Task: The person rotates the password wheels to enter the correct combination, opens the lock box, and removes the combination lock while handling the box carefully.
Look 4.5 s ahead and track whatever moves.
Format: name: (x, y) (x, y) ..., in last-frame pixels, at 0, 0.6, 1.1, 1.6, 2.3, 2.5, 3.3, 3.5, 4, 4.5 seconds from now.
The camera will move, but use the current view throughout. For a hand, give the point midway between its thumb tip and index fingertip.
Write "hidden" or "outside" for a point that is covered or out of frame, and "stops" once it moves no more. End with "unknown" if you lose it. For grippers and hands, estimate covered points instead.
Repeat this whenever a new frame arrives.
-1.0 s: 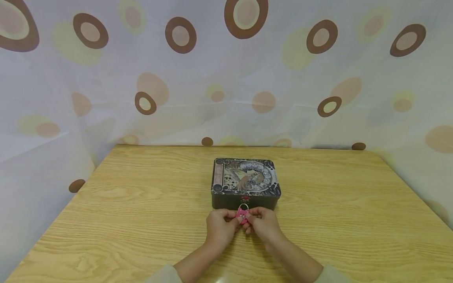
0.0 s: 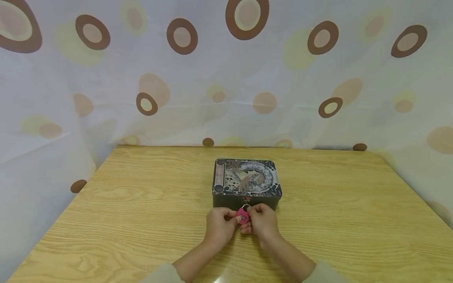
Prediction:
pink combination padlock: (243, 217) (243, 216) (243, 215) (245, 213) (248, 217) (250, 218) (261, 224) (267, 225) (284, 224) (298, 220)
left hand: (245, 214) (245, 213) (244, 211) (246, 210) (249, 214) (251, 215) (261, 223) (266, 224) (283, 223) (295, 218)
right hand: (252, 207) (254, 207) (254, 208) (255, 207) (259, 209) (260, 210) (267, 213) (273, 214) (292, 214) (306, 211)

